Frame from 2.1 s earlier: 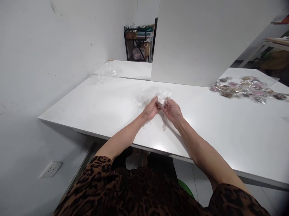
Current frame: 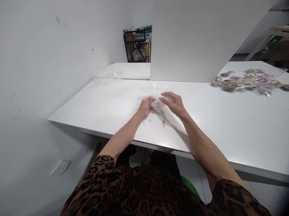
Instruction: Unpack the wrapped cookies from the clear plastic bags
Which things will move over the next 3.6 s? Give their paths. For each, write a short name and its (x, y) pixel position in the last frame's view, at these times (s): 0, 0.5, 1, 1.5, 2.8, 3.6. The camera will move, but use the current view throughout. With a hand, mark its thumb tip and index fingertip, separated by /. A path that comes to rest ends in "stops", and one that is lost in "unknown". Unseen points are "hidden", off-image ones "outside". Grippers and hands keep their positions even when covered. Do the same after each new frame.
clear plastic bag: (158, 105) (149, 113) (152, 116) (148, 115) (174, 59) (163, 107)
left hand: (156, 98)/(152, 99) (141, 95)/(146, 95) (147, 96)/(146, 95) (145, 89)/(145, 90) outside (160, 89)/(157, 88)
right hand: (159, 98)/(161, 94) (157, 137)/(153, 136) (152, 111)/(153, 114) (169, 96)/(167, 97) (177, 91)/(177, 90) (166, 92)/(165, 95)

